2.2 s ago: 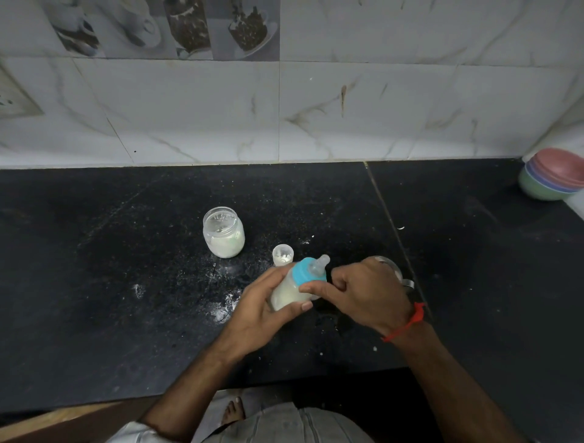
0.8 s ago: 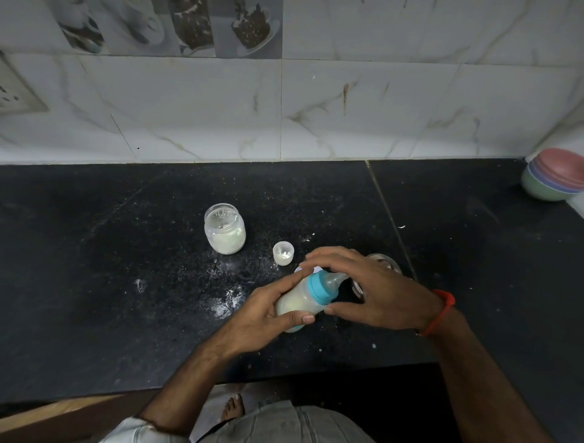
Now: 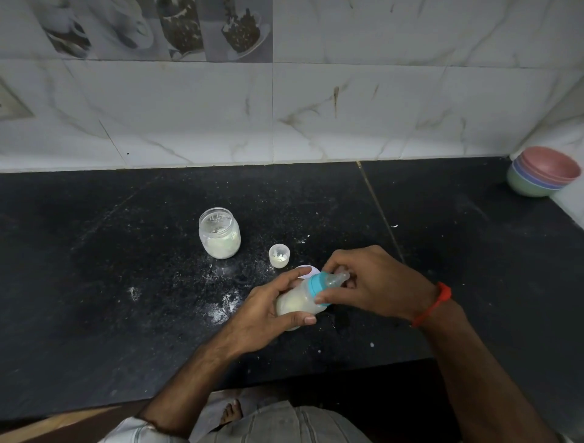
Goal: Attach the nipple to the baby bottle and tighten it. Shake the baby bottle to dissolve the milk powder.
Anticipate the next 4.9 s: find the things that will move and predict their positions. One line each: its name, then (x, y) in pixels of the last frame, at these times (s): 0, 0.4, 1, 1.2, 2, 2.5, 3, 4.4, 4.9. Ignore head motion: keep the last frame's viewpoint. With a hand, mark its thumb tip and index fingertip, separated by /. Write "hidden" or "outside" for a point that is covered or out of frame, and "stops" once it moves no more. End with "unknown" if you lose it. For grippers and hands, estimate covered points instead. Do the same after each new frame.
baby bottle with blue nipple collar: (304, 297) (303, 291) (301, 283) (284, 269) (322, 297) (320, 301) (313, 289) (318, 256) (382, 242)
left hand: (310, 316)/(306, 268) (316, 308)/(302, 264) (310, 294)/(289, 250) (293, 279)/(272, 239) (327, 305)/(294, 236) (323, 310)/(302, 246) (312, 299)/(292, 230) (210, 228)/(224, 203) (234, 261)/(238, 243)
right hand: (315, 298)/(323, 278) (322, 277)/(320, 236) (331, 276)/(328, 238) (350, 270)/(346, 255) (314, 277)/(304, 255) (311, 276)/(300, 274) (300, 272)/(291, 250) (337, 251)/(326, 241) (408, 244)/(386, 230)

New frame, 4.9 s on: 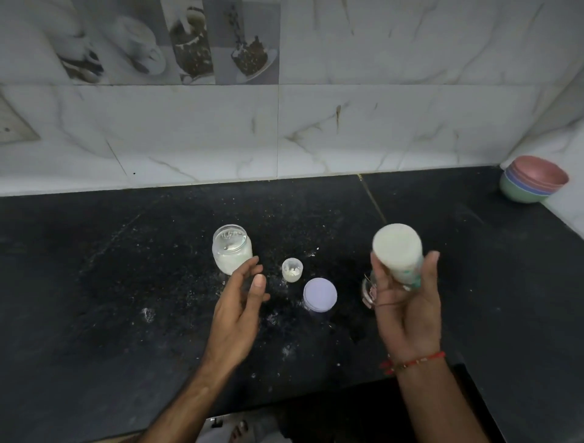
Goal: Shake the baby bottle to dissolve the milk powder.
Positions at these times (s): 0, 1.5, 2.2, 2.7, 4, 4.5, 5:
baby bottle with blue nipple collar: (401, 254) (466, 255) (434, 259) (478, 254) (432, 273) (467, 258) (477, 259)
left hand: (259, 278)/(259, 260) (308, 266)/(310, 253) (280, 268)/(283, 255) (292, 271)/(295, 258) (304, 271)/(305, 256) (301, 268)/(302, 253) (301, 266)/(302, 251)
right hand: (427, 254)/(403, 242) (499, 258)/(458, 236) (469, 262)/(447, 235) (527, 268)/(486, 236) (460, 261)/(498, 229) (504, 263)/(472, 241) (516, 267)/(482, 240)

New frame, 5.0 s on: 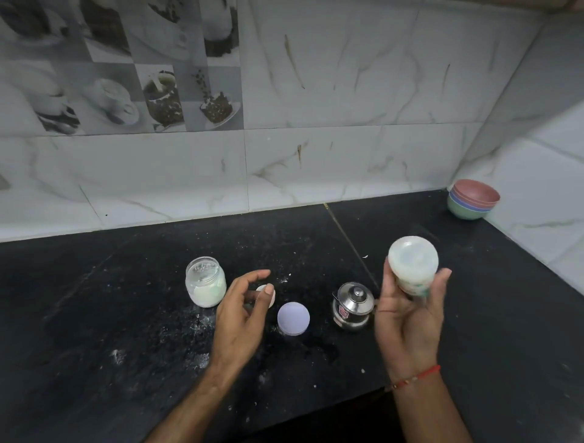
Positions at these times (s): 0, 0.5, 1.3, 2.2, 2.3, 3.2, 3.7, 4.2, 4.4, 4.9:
baby bottle with blue nipple collar: (413, 265) (402, 253) (386, 267) (340, 289) (332, 302) (338, 299) (351, 284) (327, 313) (348, 281) (328, 311)
left hand: (268, 287)/(268, 273) (268, 286)/(268, 272) (269, 288)/(270, 274) (273, 286)/(274, 273) (278, 288)/(279, 273) (281, 289)/(283, 276) (283, 294)/(285, 279) (278, 294)/(279, 280) stops
right hand: (442, 268)/(415, 249) (442, 248)/(423, 235) (403, 255)/(424, 236) (317, 293)/(356, 251) (308, 307)/(334, 254) (322, 295)/(352, 250) (336, 288)/(384, 248) (307, 310)/(323, 264) (329, 288)/(371, 252) (314, 298)/(332, 261)

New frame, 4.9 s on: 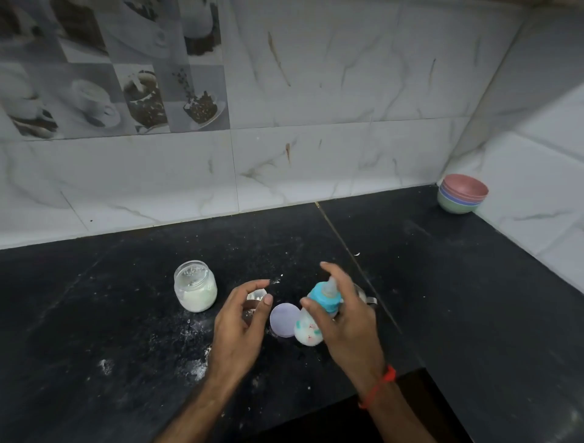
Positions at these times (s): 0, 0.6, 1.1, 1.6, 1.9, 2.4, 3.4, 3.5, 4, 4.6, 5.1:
baby bottle with blue nipple collar: (318, 313) (335, 279) (320, 301) (333, 285) (343, 272) (320, 308) (321, 290) (324, 296) (354, 262) (320, 295) (346, 264)
right hand: (303, 300)/(320, 262) (325, 281)/(350, 247) (315, 293)/(335, 255) (325, 288)/(348, 254) (339, 275)/(381, 235) (308, 294)/(319, 258) (321, 278)/(342, 245) (318, 282)/(339, 246) (347, 273)/(393, 238) (320, 284)/(344, 246) (340, 271)/(378, 236)

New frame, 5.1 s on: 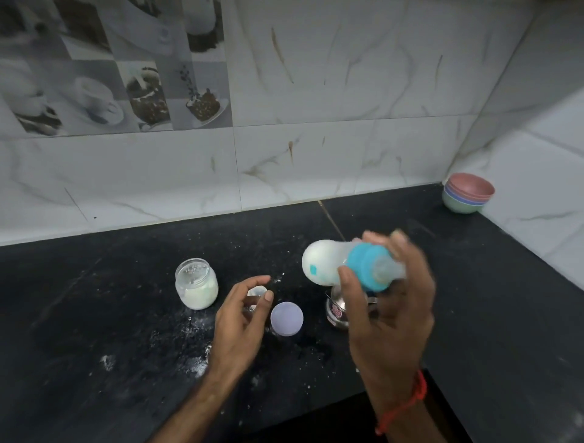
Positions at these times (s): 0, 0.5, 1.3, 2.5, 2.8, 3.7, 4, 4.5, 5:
baby bottle with blue nipple collar: (346, 265) (311, 313) (308, 289) (328, 298) (358, 268) (337, 275) (335, 280) (336, 275) (328, 273)
left hand: (268, 292)/(269, 278) (269, 291)/(270, 277) (278, 272)/(308, 284) (258, 270)/(285, 288) (256, 270)/(278, 284) (268, 275)/(283, 276) (269, 273)/(283, 275) (273, 274)/(287, 275) (301, 263)/(326, 283)
right hand: (340, 271)/(378, 236) (303, 299)/(315, 265) (324, 265)/(339, 226) (310, 291)/(341, 245) (332, 272)/(385, 233) (325, 277)/(369, 239) (321, 278)/(362, 232) (321, 279)/(355, 240) (336, 251)/(355, 211)

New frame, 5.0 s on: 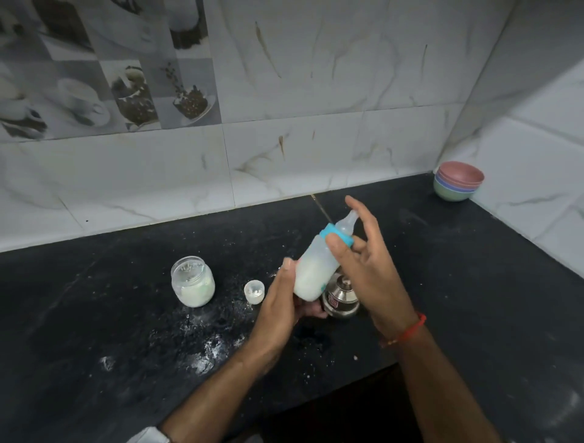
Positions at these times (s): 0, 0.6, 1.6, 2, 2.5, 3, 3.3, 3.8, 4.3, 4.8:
baby bottle with blue nipple collar: (320, 262) (326, 250) (362, 207) (338, 237) (341, 251) (309, 288) (346, 274) (316, 296) (365, 269) (313, 306)
left hand: (293, 253)/(320, 272) (297, 244)/(341, 268) (244, 242)/(253, 233) (247, 244)/(258, 237) (257, 246)/(271, 241) (254, 250)/(266, 243) (255, 251)/(267, 244) (260, 255)/(273, 247) stops
right hand: (327, 240)/(344, 200) (324, 236)/(346, 176) (327, 218)/(399, 175) (357, 225)/(371, 217) (358, 247)/(336, 241) (299, 285)/(316, 231) (360, 272)/(338, 265) (301, 301)/(301, 250) (384, 269)/(359, 265) (299, 314)/(297, 260)

